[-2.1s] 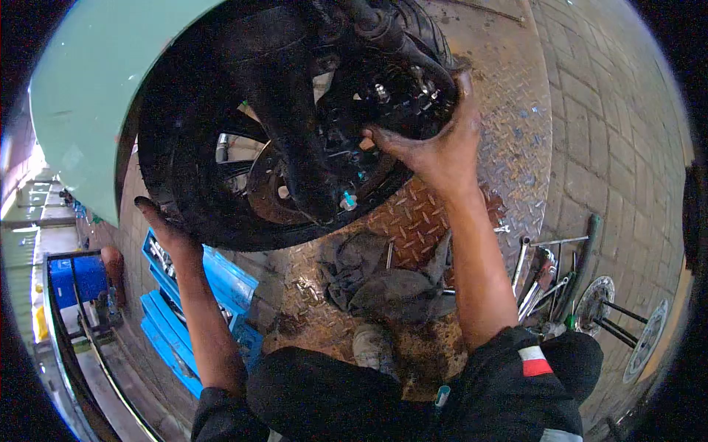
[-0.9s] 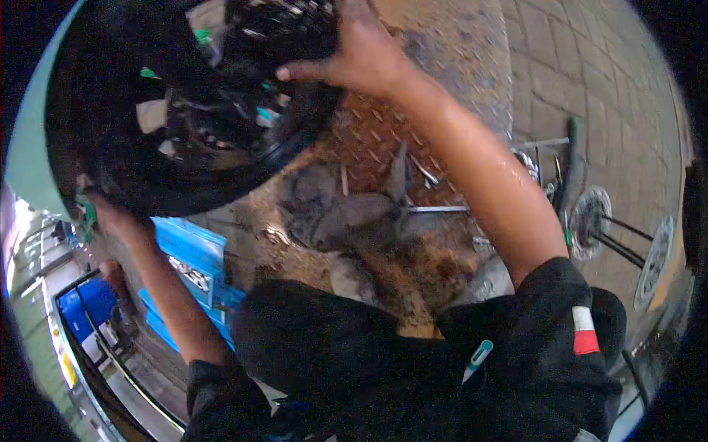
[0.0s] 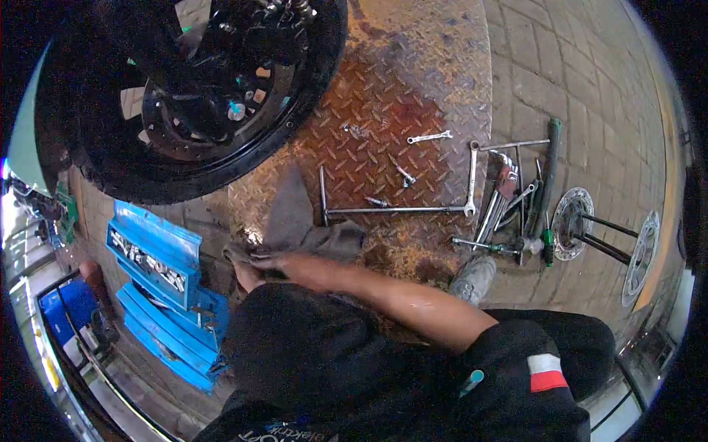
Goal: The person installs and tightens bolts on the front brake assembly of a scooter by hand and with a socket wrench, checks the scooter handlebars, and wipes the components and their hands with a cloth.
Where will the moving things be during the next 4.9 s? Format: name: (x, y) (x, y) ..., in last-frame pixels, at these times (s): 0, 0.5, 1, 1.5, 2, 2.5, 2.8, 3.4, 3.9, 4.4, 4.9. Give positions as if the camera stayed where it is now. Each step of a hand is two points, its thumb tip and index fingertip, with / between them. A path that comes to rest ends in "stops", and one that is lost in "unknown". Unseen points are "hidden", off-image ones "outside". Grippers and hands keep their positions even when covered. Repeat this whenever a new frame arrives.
grey cloth rag: (301, 230) (278, 224) stops
silver caliper bolt: (403, 172) (395, 171) (147, 82) (169, 71) (167, 68) (184, 61) hidden hidden hidden (222, 63) (222, 63)
silver caliper bolt: (378, 202) (378, 202) (378, 202) (378, 202) (378, 202) (378, 202) (378, 202) (378, 202) (378, 202) (378, 202) (334, 162)
left hand: (249, 250)/(245, 248) (297, 240)/(289, 184) (243, 51)/(303, 28) (245, 51)/(298, 29) (251, 57)/(302, 36) (260, 56)/(310, 36) (265, 57)/(313, 38) (260, 47)/(310, 25) (253, 47)/(304, 21) (250, 53)/(303, 29) (255, 63)/(306, 36)
right hand: (264, 288)/(251, 265) (406, 177)/(413, 162) (231, 82)/(242, 65) (232, 81)/(242, 65) (219, 71)/(226, 56) (220, 66)/(246, 67) (216, 64)/(242, 66) (203, 65)/(232, 81) (218, 55)/(236, 81) (296, 96)/(317, 92) (375, 186)/(383, 186)

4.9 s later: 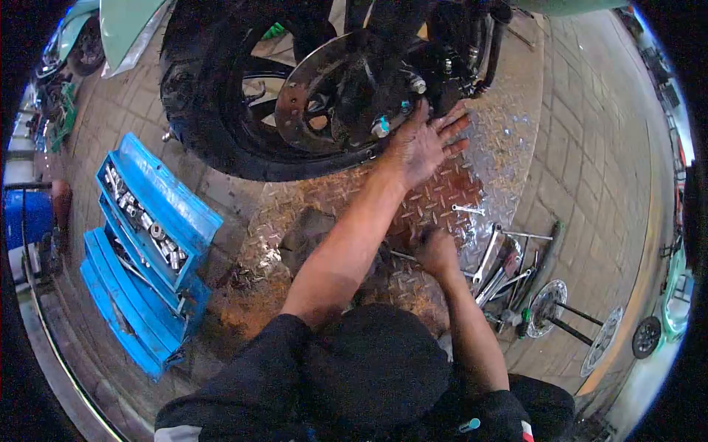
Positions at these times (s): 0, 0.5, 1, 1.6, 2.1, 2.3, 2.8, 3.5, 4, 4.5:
grey cloth rag: (310, 238) (310, 238) (310, 238) (310, 238) (310, 238) (310, 238) (332, 252) (395, 83) (385, 170) (448, 83)
silver caliper bolt: (412, 206) (410, 123) (413, 119) (411, 113) stops
black brake caliper: (448, 75) (472, 80) (475, 81) (465, 72) (454, 65) (455, 67) (469, 67) stops
left hand: (420, 98)/(454, 98) (413, 105)/(449, 101) (411, 106)/(441, 102) (411, 102)/(446, 98) (408, 103)/(446, 95) (426, 108)/(451, 101) (323, 272)/(322, 245) (385, 101)/(412, 42) (402, 177)/(405, 125) (367, 224)/(356, 193)
right hand: (421, 237)/(425, 239) (422, 140)/(430, 132) (421, 144)/(431, 130) (409, 126)/(429, 123) (410, 102)/(421, 108) (423, 108)/(419, 122) (419, 106)/(395, 126) (503, 137)/(488, 128) (445, 181)/(405, 165) (435, 90)/(475, 70)

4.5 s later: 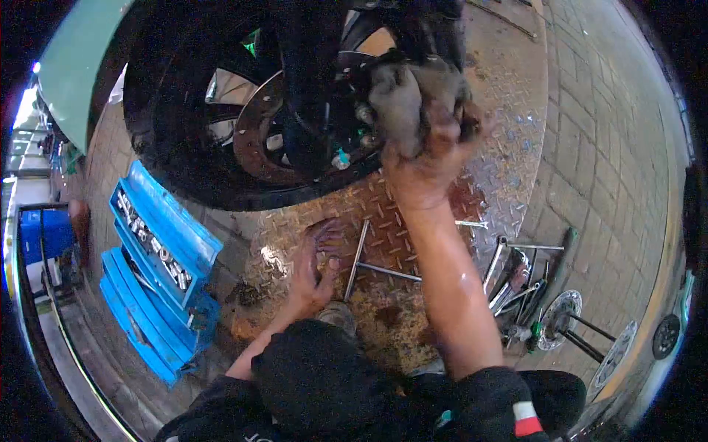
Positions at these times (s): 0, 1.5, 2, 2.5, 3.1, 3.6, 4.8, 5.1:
grey cloth rag: (412, 99) (379, 175) (396, 177) outside hidden hidden hidden hidden
left hand: (340, 256)/(333, 222) (256, 249)/(262, 242) (307, 244)/(320, 232) (162, 330)/(215, 323) unknown
right hand: (395, 111)/(431, 83) (339, 183)/(363, 174) (396, 183)/(403, 173) outside/(261, 397) unknown

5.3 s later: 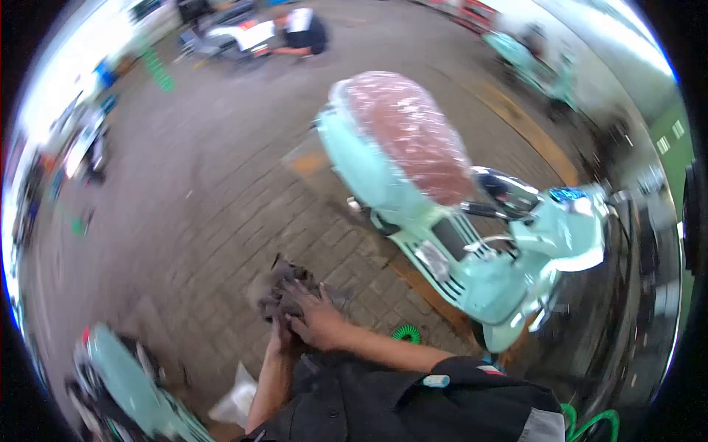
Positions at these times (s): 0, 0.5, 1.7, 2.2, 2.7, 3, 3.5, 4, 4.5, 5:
grey cloth rag: (282, 291) (385, 155) (533, 265) (483, 107) (506, 185) (516, 196) (513, 184) (491, 227) (430, 250) (450, 228)
left hand: (276, 305)/(311, 290) (391, 149)/(387, 164) (523, 262)/(529, 268) (489, 102)/(486, 108) (512, 178)/(504, 180) (522, 187)/(513, 201) (519, 180)/(504, 194) (536, 156)/(555, 149) (550, 160)/(560, 161) (550, 161)/(561, 160)
right hand: (295, 307)/(300, 291) (411, 222)/(416, 218) (574, 259)/(592, 281) (583, 265)/(586, 284) (586, 278)/(581, 291) (586, 270)/(590, 287) (582, 271)/(581, 288) (517, 247)/(509, 251) (451, 282)/(447, 280) (460, 265)/(452, 267)

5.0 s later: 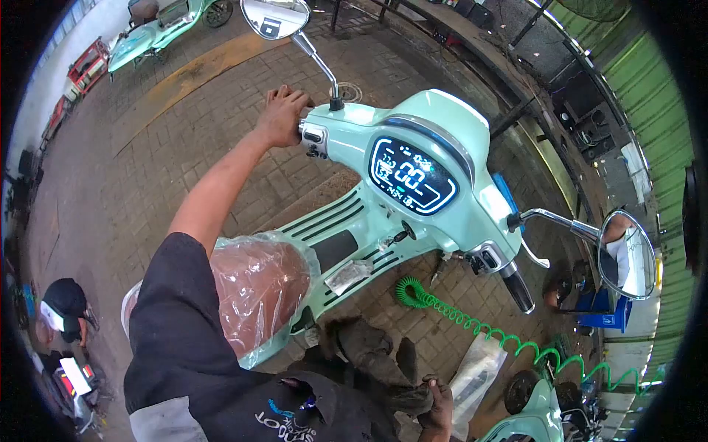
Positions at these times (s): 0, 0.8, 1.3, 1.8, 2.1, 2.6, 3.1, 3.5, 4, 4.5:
grey cloth rag: (376, 362) (380, 368) (397, 383) (451, 399) (523, 389) (562, 330) (573, 239) (555, 166) (485, 93) (454, 72)
silver brake lever: (304, 104) (306, 103) hidden hidden hidden hidden hidden hidden (324, 95) (324, 95)
left hand: (301, 128)/(308, 108) (298, 131)/(307, 108) (300, 122)/(305, 97) (460, 376)/(457, 387) (525, 366)/(526, 374) (571, 317)/(573, 301) (578, 212)/(575, 212) (571, 171)/(557, 165) (500, 79)/(486, 86) (478, 76)/(470, 79)
right hand: (433, 381)/(427, 381) (426, 386)/(420, 386) (425, 401)/(419, 397) (466, 395)/(468, 383) (520, 411)/(513, 394) (566, 327)/(554, 322) (577, 247)/(567, 246) (556, 172)/(548, 172) (489, 91)/(483, 94) (443, 65)/(438, 70)

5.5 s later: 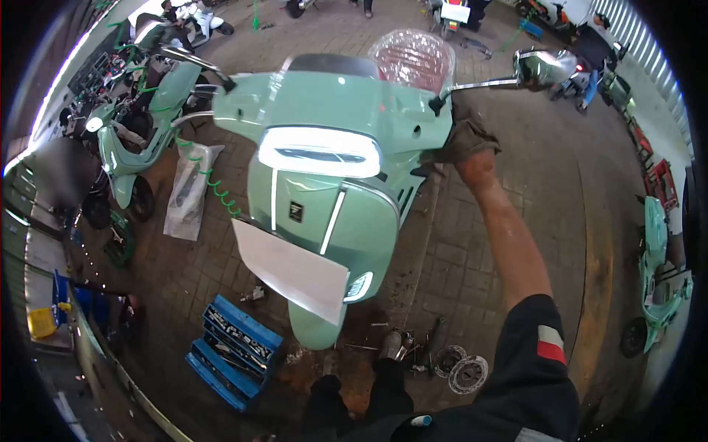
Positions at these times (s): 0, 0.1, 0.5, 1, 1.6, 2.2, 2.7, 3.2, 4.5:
grey cloth rag: (462, 141) (473, 147) (472, 185) (361, 151) (190, 122) (179, 155) (328, 382) (382, 366) hidden
left hand: (274, 433)/(267, 429) (290, 434)/(284, 430) outside (257, 362)/(263, 340) (198, 124)/(195, 105) (158, 148)/(159, 137) (317, 371)/(313, 360) (374, 386)/(369, 382) (340, 331)/(333, 325)
right hand: (458, 139)/(457, 126) (472, 154)/(471, 145) (481, 154)/(475, 140) (339, 324)/(351, 319) (287, 369)/(296, 353) (304, 409)/(320, 391) (324, 387)/(323, 379) (381, 355)/(386, 354) (395, 342)/(396, 337)

